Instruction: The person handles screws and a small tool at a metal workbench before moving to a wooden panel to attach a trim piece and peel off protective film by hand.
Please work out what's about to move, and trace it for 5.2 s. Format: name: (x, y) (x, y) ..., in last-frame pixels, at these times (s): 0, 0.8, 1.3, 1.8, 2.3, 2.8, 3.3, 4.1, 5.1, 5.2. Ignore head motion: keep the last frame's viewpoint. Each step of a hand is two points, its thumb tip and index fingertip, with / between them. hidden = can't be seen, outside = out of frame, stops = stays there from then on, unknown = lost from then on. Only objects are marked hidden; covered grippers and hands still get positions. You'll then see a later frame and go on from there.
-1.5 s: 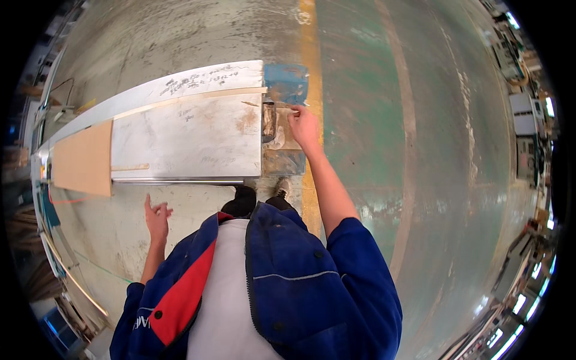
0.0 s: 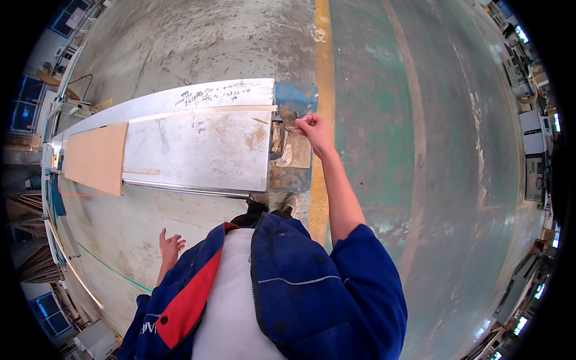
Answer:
small flat metal scraper blade: (292, 124) (272, 168) (236, 200) (246, 225) (319, 178) (319, 150) (333, 163) (258, 164) stops
thin metal rod: hidden hidden hidden hidden hidden hidden hidden (246, 162) (224, 121) (229, 124)
left hand: (176, 236)/(164, 229) (265, 174)/(261, 138) (204, 190)/(204, 169) (165, 204)/(188, 192) (190, 169)/(198, 167) (275, 158)/(271, 145) (288, 133)/(287, 134) (245, 167)/(243, 160) (222, 125)/(225, 122) (226, 128)/(229, 125)
right hand: (294, 122)/(297, 121) (275, 176)/(276, 169) (245, 203)/(244, 200) (253, 224)/(252, 225) (322, 184)/(320, 184) (323, 153)/(324, 150) (336, 168)/(336, 167) (259, 164)/(263, 164) (257, 168)/(261, 172) (259, 168)/(262, 172)

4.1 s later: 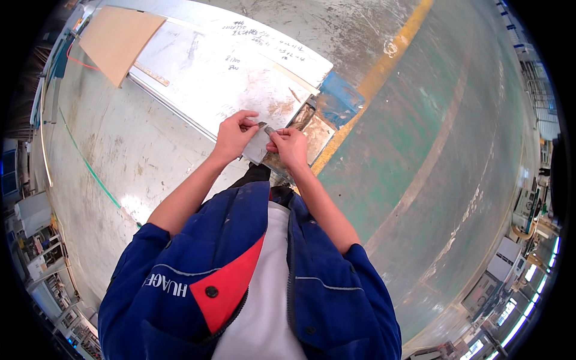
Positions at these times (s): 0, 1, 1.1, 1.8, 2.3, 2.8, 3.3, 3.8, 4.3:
thin metal rod: (260, 124) (267, 77) (271, 82) (263, 133) (268, 138) (269, 134) (269, 140) (266, 126) (268, 132)
left hand: (257, 128)/(259, 120) (263, 79)/(268, 78) (264, 84)/(269, 83) (261, 137)/(264, 129) (262, 141)/(268, 134) (263, 136)/(270, 130) (265, 144)/(272, 138) (261, 134)/(266, 127) (261, 139)/(268, 132)
right hand: (271, 133)/(274, 133) (267, 135)/(268, 141) (268, 135)/(269, 141) (272, 137)/(270, 140) (274, 138)/(272, 144) (272, 135)/(272, 140) (272, 138)/(271, 144) stops

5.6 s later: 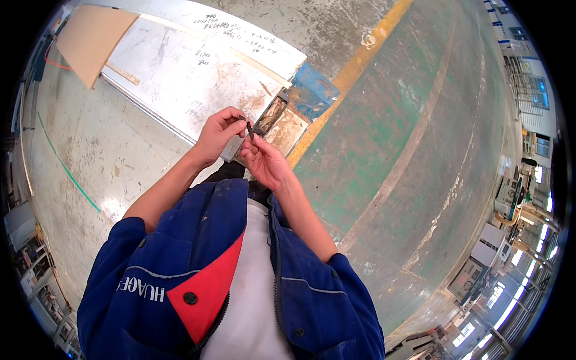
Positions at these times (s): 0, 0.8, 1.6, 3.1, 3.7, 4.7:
thin metal rod: (244, 120) (245, 138) (245, 138) (246, 135) (244, 133) (244, 138)
left hand: (244, 122)/(247, 121) (234, 142)/(243, 135) stops
right hand: (258, 135)/(249, 139) (247, 138)/(245, 142) (246, 140)/(244, 146) (249, 137)/(246, 144) (247, 138)/(244, 151) (245, 138)/(240, 149)

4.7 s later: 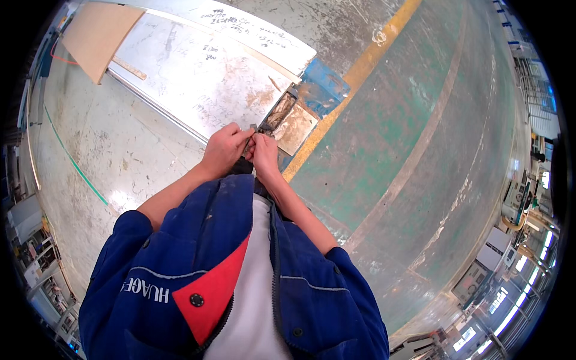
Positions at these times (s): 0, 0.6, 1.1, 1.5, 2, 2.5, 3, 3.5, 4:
small flat metal scraper blade: (253, 129) (253, 129) (254, 131) (323, 157) (323, 181) (282, 165) (118, 150) (89, 147) (82, 142)
thin metal rod: (252, 134) (252, 123) (248, 124) (297, 119) hidden hidden hidden hidden hidden
left hand: (244, 137)/(251, 130) (241, 131)/(248, 124) (242, 127)/(247, 123) (289, 118)/(292, 117) (303, 100)/(304, 97) (278, 165)/(288, 158) (119, 151)/(123, 145) (88, 151)/(87, 145) (81, 140)/(83, 139)
right hand: (253, 134)/(248, 144) (254, 134)/(249, 144) (258, 136)/(253, 147) (322, 162)/(312, 169) (329, 182)/(320, 177) (287, 164)/(290, 176) (165, 139)/(164, 151) (134, 45)/(139, 56) (125, 26)/(127, 19)

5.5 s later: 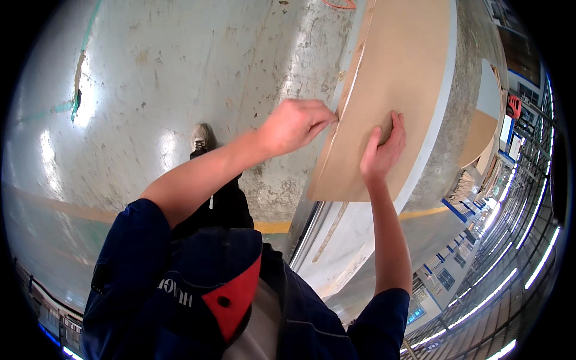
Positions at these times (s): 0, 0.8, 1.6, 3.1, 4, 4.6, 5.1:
small flat metal scraper blade: (337, 117) (326, 152) (313, 191) (330, 141) (320, 169) (321, 178) (312, 210)
left hand: (326, 124)/(331, 121) (318, 161)/(321, 161) (306, 197)/(312, 194) (322, 152)/(324, 149) (313, 177)/(314, 173) (311, 192)/(314, 189) (306, 204)/(311, 203)
right hand: (376, 129)/(393, 114) (384, 126)/(399, 112) (385, 125)/(399, 111) (384, 126)/(398, 111) (386, 126)/(400, 111) stops

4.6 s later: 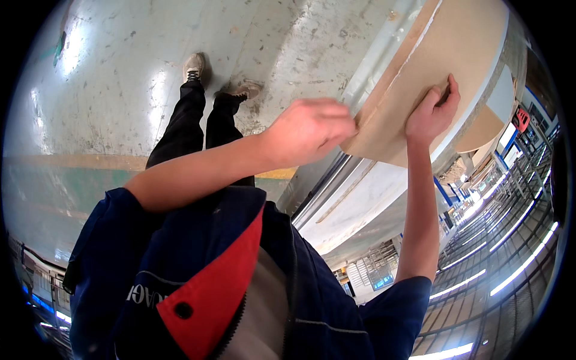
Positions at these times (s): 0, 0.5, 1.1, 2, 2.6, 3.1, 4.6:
small flat metal scraper blade: (356, 125) (337, 164) (372, 105) (363, 116) (405, 45) (369, 98) hidden
left hand: (341, 140)/(346, 137) (330, 154)/(338, 154) (351, 122)/(360, 116) (345, 124)/(355, 119) (395, 55)/(397, 52) (357, 110)/(362, 106) (321, 183)/(326, 180)

